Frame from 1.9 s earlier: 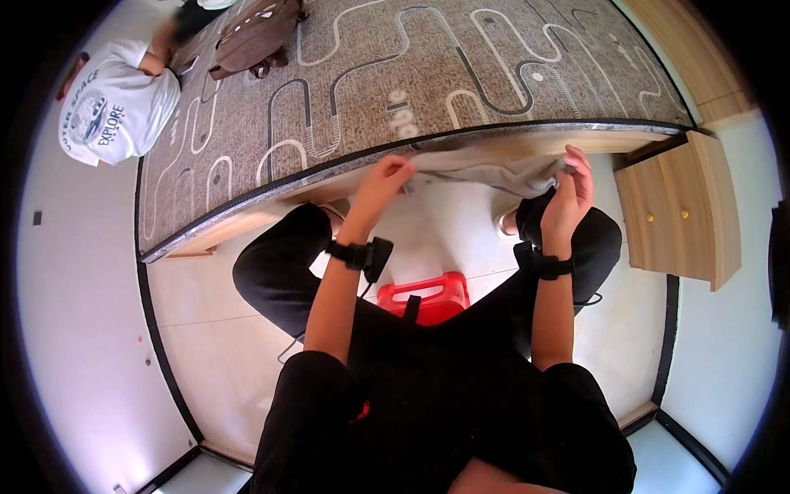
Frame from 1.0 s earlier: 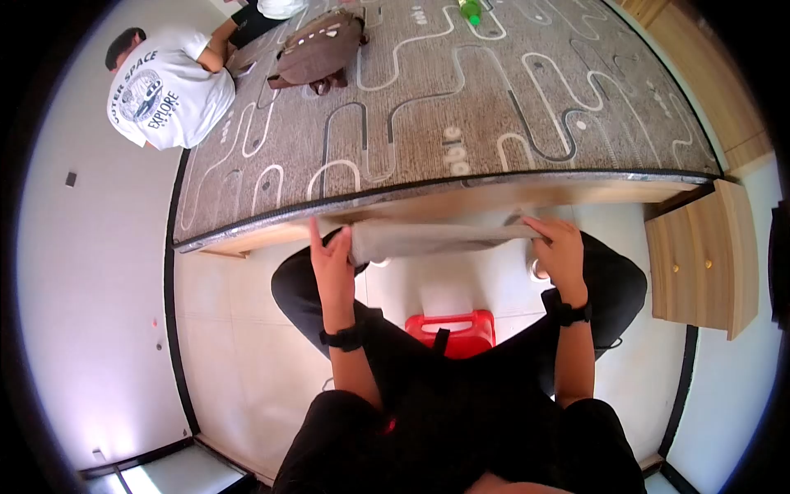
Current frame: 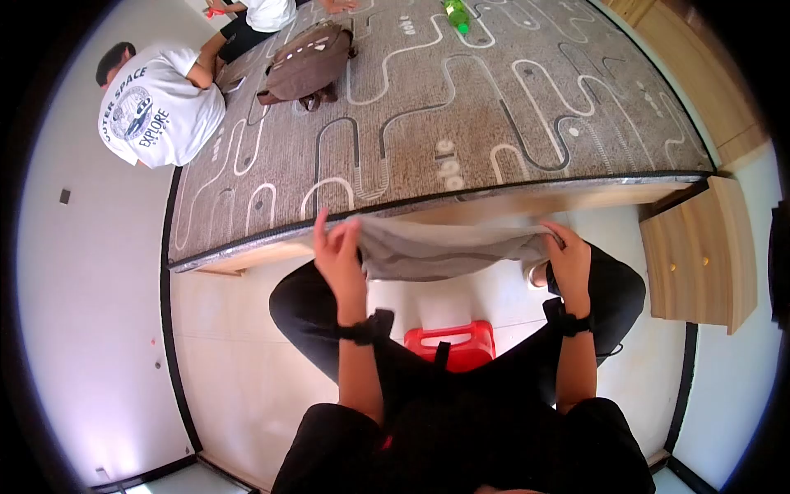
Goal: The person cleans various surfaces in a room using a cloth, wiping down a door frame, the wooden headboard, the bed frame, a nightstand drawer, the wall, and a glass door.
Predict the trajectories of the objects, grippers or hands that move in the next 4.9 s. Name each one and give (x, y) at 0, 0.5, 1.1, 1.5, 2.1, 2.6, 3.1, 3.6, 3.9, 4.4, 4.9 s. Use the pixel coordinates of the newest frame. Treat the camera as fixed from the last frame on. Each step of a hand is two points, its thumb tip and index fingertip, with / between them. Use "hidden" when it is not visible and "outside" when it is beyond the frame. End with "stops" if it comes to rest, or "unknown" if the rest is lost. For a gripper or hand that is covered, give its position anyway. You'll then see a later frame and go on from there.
gray cleaning cloth: (447, 249) (489, 219) (445, 185) (431, 191) (487, 194) (504, 193) (420, 210) (451, 253) (474, 243) (474, 248) (470, 253)
left hand: (355, 221)/(329, 206) (389, 196)/(374, 182) (385, 185)/(358, 165) (413, 208)/(402, 184) (489, 201)/(491, 188) (481, 198)/(488, 183) (390, 221)/(393, 201) (434, 233)/(431, 201) (427, 249)/(469, 242) (463, 254)/(428, 210) (454, 246)/(406, 210)
right hand: (546, 234)/(545, 221) (572, 215)/(573, 209) (499, 170)/(511, 146) (449, 205)/(451, 173) (530, 198)/(529, 171) (526, 192)/(521, 167) (458, 207)/(448, 190) (462, 243)/(449, 229) (491, 210)/(473, 206) (499, 217)/(492, 217) (489, 224)/(493, 230)

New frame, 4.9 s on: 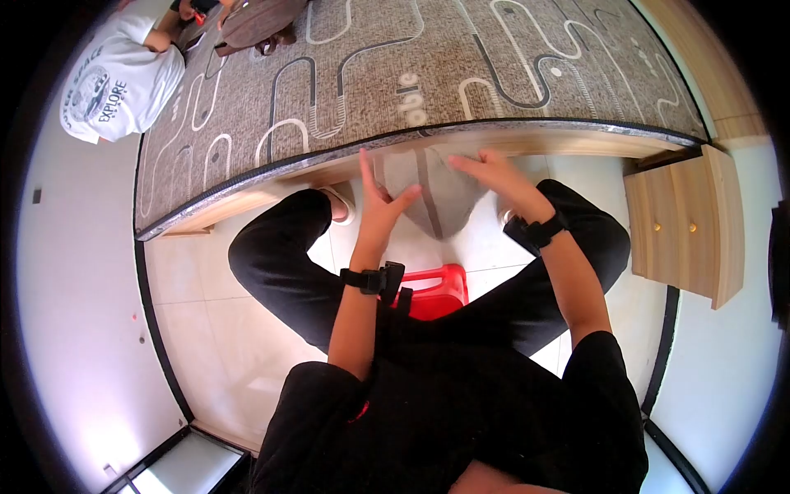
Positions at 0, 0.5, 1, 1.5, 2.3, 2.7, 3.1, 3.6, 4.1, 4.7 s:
gray cleaning cloth: (432, 191) (424, 207) (414, 216) (395, 23) (413, 91) (406, 76) (408, 102) (414, 112) (425, 117) hidden
left hand: (413, 184)/(361, 147) (395, 202)/(383, 182) (384, 219)/(377, 204) (327, 53)/(312, 39) (400, 103)/(385, 81) (401, 78)/(395, 63) (406, 103)/(401, 83) (400, 142)/(408, 103) (411, 135)/(416, 105) unknown
right hand: (454, 160)/(459, 167) (458, 215)/(464, 190) (454, 224)/(448, 187) (481, 35)/(471, 15) (425, 112)/(431, 79) (410, 83)/(410, 63) (412, 104)/(422, 93) (450, 124)/(422, 103) (437, 114)/(428, 103) unknown

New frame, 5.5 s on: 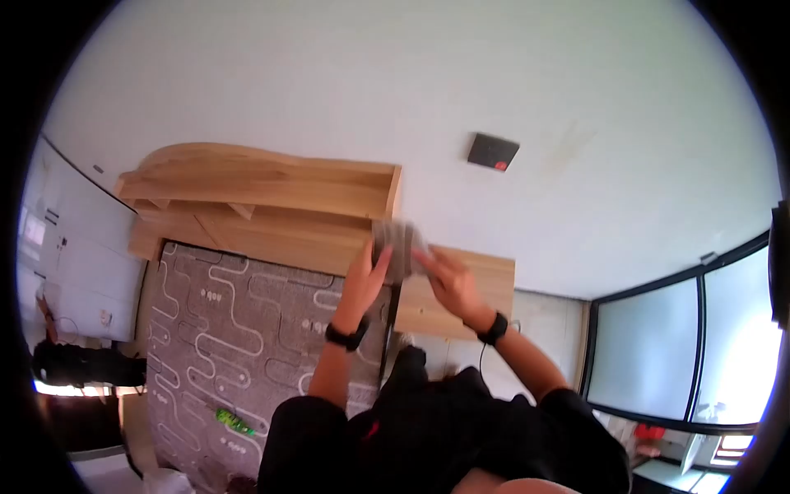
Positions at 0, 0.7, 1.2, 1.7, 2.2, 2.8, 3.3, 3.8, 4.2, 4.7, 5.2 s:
gray cleaning cloth: (396, 248) (350, 176) (428, 259) (518, 227) (531, 220) (527, 205) (534, 196) (592, 129) (568, 158) (526, 298) (611, 369)
left hand: (391, 230)/(378, 211) (342, 201)/(330, 185) (435, 265)/(424, 231) (518, 223)/(509, 197) (529, 217)/(518, 192) (527, 203)/(512, 182) (532, 192)/(519, 169) (590, 125)/(598, 119) (558, 158)/(564, 154) (542, 283)/(533, 277) (619, 371)/(614, 363)
right hand: (431, 256)/(416, 231) (345, 197)/(344, 188) (433, 251)/(433, 233) (601, 150)/(604, 143) (593, 133)/(595, 130) (588, 130)/(596, 132) (573, 157)/(583, 151) (598, 141)/(608, 130) (576, 167)/(579, 158) (534, 306)/(535, 300) (602, 375)/(614, 365)

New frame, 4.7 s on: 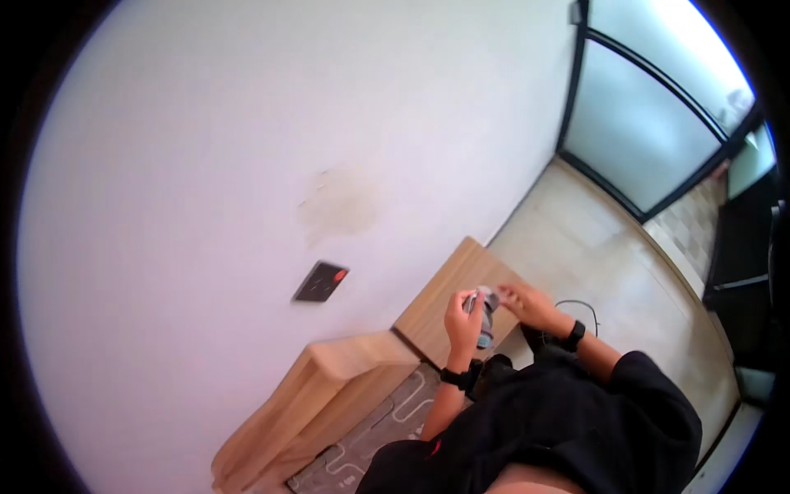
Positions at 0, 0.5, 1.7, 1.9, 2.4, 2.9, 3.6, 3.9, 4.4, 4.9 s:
gray cleaning cloth: (485, 315) (621, 252) (684, 95) (688, 103) (641, 67) (709, 106) (727, 136) (719, 157) (768, 211) hidden
left hand: (479, 294)/(469, 296) (629, 248)/(618, 246) (662, 80)/(653, 62) (671, 102)/(675, 91) (626, 68)/(626, 60) (690, 95)/(697, 92) (726, 148)/(721, 130) (718, 175)/(726, 168) (761, 202)/(769, 198) unknown
right hand: (498, 309)/(496, 296) (620, 268)/(620, 239) (703, 115)/(707, 114) (686, 103)/(696, 113) (636, 66)/(641, 65) (712, 108)/(716, 110) (726, 141)/(729, 136) (719, 161)/(718, 157) (767, 210)/(770, 214) unknown

